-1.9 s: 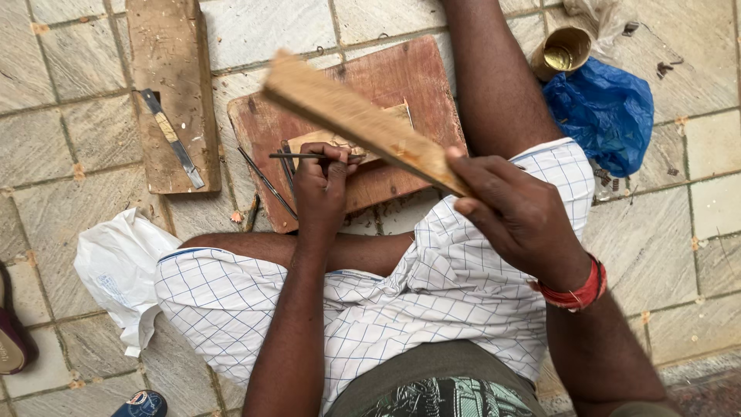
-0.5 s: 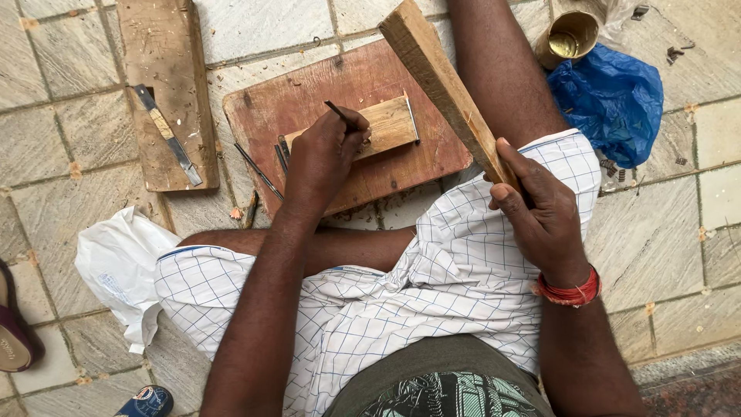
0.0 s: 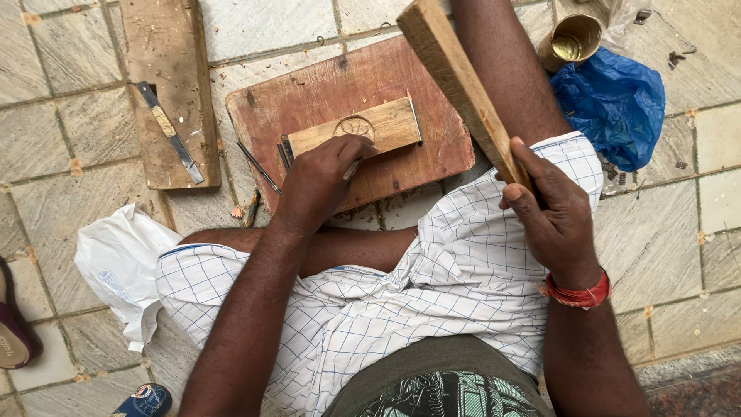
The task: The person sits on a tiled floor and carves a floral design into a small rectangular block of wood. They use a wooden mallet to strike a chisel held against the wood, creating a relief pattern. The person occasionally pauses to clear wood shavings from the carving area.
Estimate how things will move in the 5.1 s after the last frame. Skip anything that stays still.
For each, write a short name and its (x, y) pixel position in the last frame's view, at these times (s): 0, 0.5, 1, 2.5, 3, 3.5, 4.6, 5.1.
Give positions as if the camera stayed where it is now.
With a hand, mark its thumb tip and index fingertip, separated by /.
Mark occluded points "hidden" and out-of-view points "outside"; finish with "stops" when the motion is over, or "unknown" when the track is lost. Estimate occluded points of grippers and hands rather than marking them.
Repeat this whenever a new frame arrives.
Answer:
wooden mallet stick: (469, 98) (475, 101) (462, 103) (352, 95) (327, 102) (321, 81) (361, 82) (362, 102)
thin dark carving chisel: (351, 169) (320, 130) (326, 157) (313, 121) hidden hidden hidden hidden
left hand: (355, 154)/(369, 146) (334, 145)/(330, 140) (348, 162)/(346, 154) (351, 128)/(347, 124) (348, 140)/(350, 129) (354, 129)/(349, 115) (355, 125)/(363, 111) (353, 138)/(354, 142)
right hand: (508, 187)/(516, 144) (513, 191)/(521, 146) (506, 190)/(515, 146) (459, 203)/(480, 135) (444, 176)/(440, 121) (449, 168)/(450, 115) (443, 159)/(453, 92) (444, 173)/(450, 110)

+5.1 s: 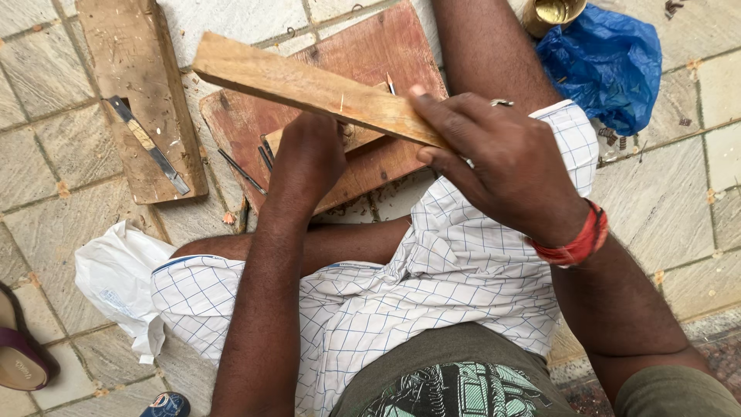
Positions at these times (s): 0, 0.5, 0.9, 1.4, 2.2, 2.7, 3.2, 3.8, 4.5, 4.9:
wooden mallet stick: (324, 95) (320, 93) (324, 86) (374, 60) (312, 105) (304, 103) (313, 93) (320, 97) (527, 44) (574, 44)
thin dark carving chisel: hidden hidden hidden (304, 120) hidden hidden hidden hidden (422, 72) (441, 100)
shiny silver chisel: (390, 85) (390, 85) (390, 85) (390, 85) (390, 85) (390, 85) (390, 85) (390, 85) (407, 107) (401, 108)
left hand: (336, 130)/(336, 134) (335, 124)/(337, 118) (334, 126)/(329, 109) (336, 116)/(330, 116) (336, 135)/(336, 130) (333, 132)/(334, 126) (329, 127)/(334, 119) (335, 130)/(337, 114) (388, 101)/(394, 92) (405, 109)/(402, 100)
right hand: (420, 160)/(418, 93) (422, 159)/(420, 92) (419, 150)/(421, 88) (459, 149)/(476, 81) (433, 163)/(432, 105) (429, 166)/(431, 104) (440, 171)/(448, 104) (431, 169)/(438, 106) (523, 99)/(523, 64) (566, 99)/(547, 73)

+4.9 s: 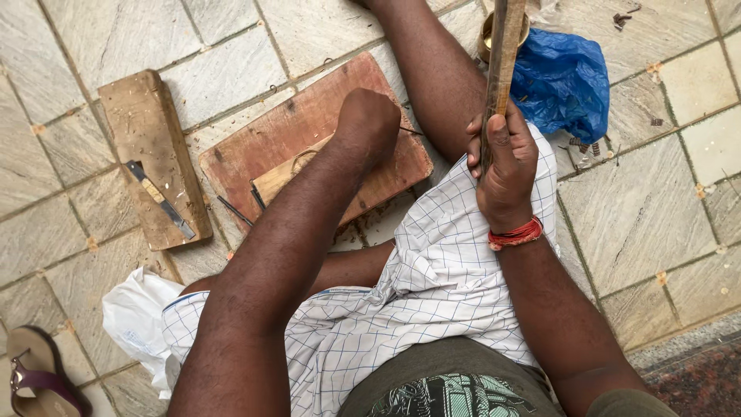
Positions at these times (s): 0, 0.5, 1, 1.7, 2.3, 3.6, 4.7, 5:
wooden mallet stick: (501, 70) (510, 68) (504, 73) (730, 74) (628, 176) hidden (618, 177) (634, 135)
thin dark carving chisel: (409, 131) (391, 111) (386, 105) (373, 108) (376, 93) (188, 179) (157, 221) (157, 221)
shiny silver chisel: (361, 145) (367, 144) (370, 144) (367, 139) (395, 96) (179, 186) (169, 218) (169, 218)
thick dark chisel: hidden hidden hidden hidden (490, 46) hidden (303, 140) (318, 142)
left hand: (378, 143)/(374, 135) (361, 123)/(365, 124) (364, 130)/(370, 122) (352, 138)/(343, 134) (374, 113)/(361, 99) (201, 189)/(192, 197) (292, 152)/(296, 142) (302, 156)/(304, 150)
right hand: (502, 118)/(488, 96) (511, 118)/(492, 100) (503, 115)/(485, 114) (643, 142)/(662, 121) (591, 219)/(633, 209) (523, 68)/(512, 75) (588, 228)/(608, 224) (616, 186)/(607, 194)

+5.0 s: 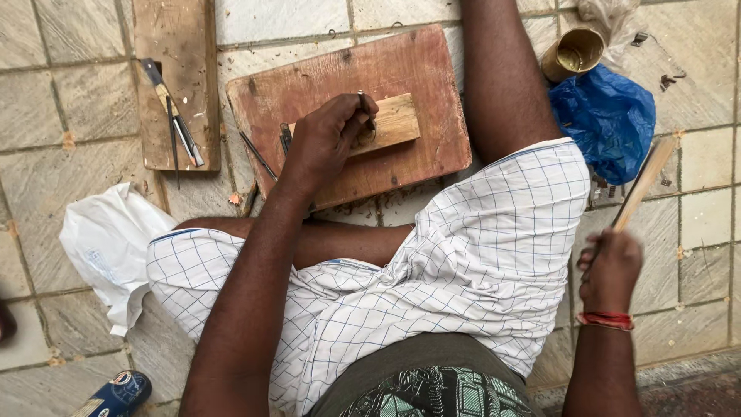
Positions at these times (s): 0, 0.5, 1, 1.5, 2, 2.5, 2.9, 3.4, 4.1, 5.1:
wooden mallet stick: (640, 191) (359, 88) (352, 83) (392, 76) (373, 80) (341, 85) (426, 77) (468, 81) (385, 92) (432, 55)
thick dark chisel: (366, 110) (375, 131) (376, 123) (376, 114) (372, 112) (365, 113) (360, 114) (352, 115) (367, 118) (351, 101)
left hand: (364, 119)/(367, 114) (370, 126)/(374, 110) (379, 125)/(370, 110) (377, 123)/(370, 112) (377, 124)/(369, 114) (380, 140)/(378, 121) (375, 129)/(372, 116) (369, 117)/(367, 110) (378, 124)/(365, 117) (368, 124)/(361, 116)
right hand: (612, 229)/(602, 235) (416, 176)/(409, 125) (409, 171)/(404, 123) (428, 167)/(456, 106) (417, 174)/(440, 111) (406, 177)/(417, 125) (437, 168)/(457, 123) (476, 156)/(488, 114) (453, 177)/(459, 130) (468, 168)/(493, 124)

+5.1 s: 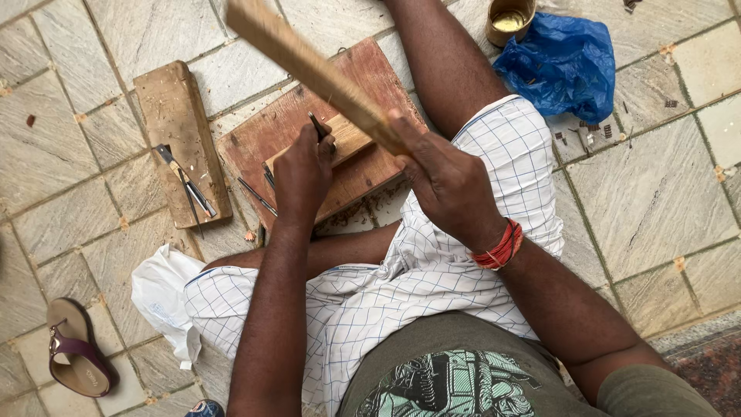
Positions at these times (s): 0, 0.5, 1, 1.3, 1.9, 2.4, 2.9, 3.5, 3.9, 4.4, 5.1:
wooden mallet stick: (318, 75) (347, 80) (307, 119) (312, 111) (345, 88) (242, 101) (295, 112) (316, 93) (341, 84) (287, 129) (251, 95)
thick dark chisel: (317, 127) (309, 130) (315, 136) (318, 140) (304, 154) (316, 149) (313, 138) (313, 143) (310, 146) (326, 147) (321, 139)
left hand: (333, 143)/(325, 138) (321, 137)/(316, 133) (331, 145)/(319, 137) (325, 145)/(320, 141) (314, 149)/(311, 152) (323, 147)/(309, 135) (326, 141)/(313, 131) (320, 136)/(316, 135) (319, 142)/(317, 140) (336, 141)/(324, 133) (330, 139)/(327, 137)
right hand: (399, 158)/(394, 114) (400, 167)/(410, 115) (386, 179)/(366, 135) (394, 173)/(377, 134) (407, 168)/(409, 115) (363, 168)/(347, 127) (366, 156)/(340, 111) (380, 150)/(365, 92) (400, 151)/(392, 93) (375, 160)/(340, 130) (368, 164)/(351, 107)

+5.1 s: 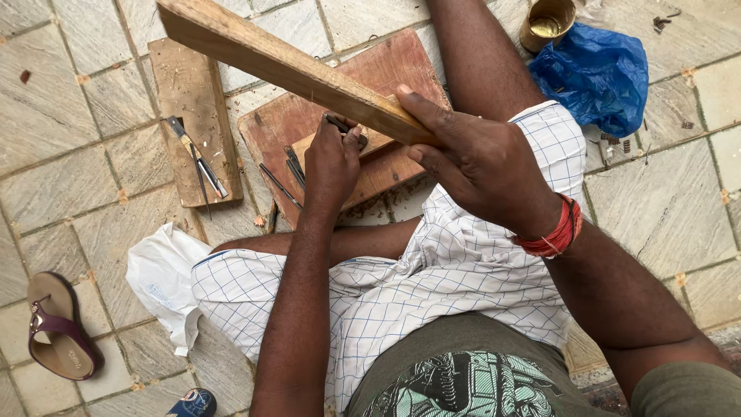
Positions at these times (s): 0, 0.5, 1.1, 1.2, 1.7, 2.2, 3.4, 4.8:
wooden mallet stick: (301, 72) (314, 59) (310, 78) (337, 111) (337, 121) (445, 69) (445, 67) (451, 76)
long slender metal chisel: (280, 186) (280, 186) (280, 186) (280, 186) (280, 186) (282, 187) hidden (189, 165)
bunch of dark flat chisels: (295, 168) (295, 168) (295, 168) (295, 168) (295, 168) (309, 187) (182, 145) (201, 145)
left hand: (355, 129)/(351, 128) (357, 132)/(355, 128) (360, 138)/(356, 131) (361, 140)/(352, 122) (355, 142)/(347, 134) (328, 194)/(256, 188) (194, 160)/(193, 164) (349, 125)/(345, 121)
right hand: (411, 155)/(406, 93) (411, 146)/(406, 88) (408, 152)/(396, 105) (412, 161)/(393, 120) (418, 165)/(401, 127) (477, 147)/(486, 99) (479, 146)/(486, 100) (473, 138)/(485, 92)

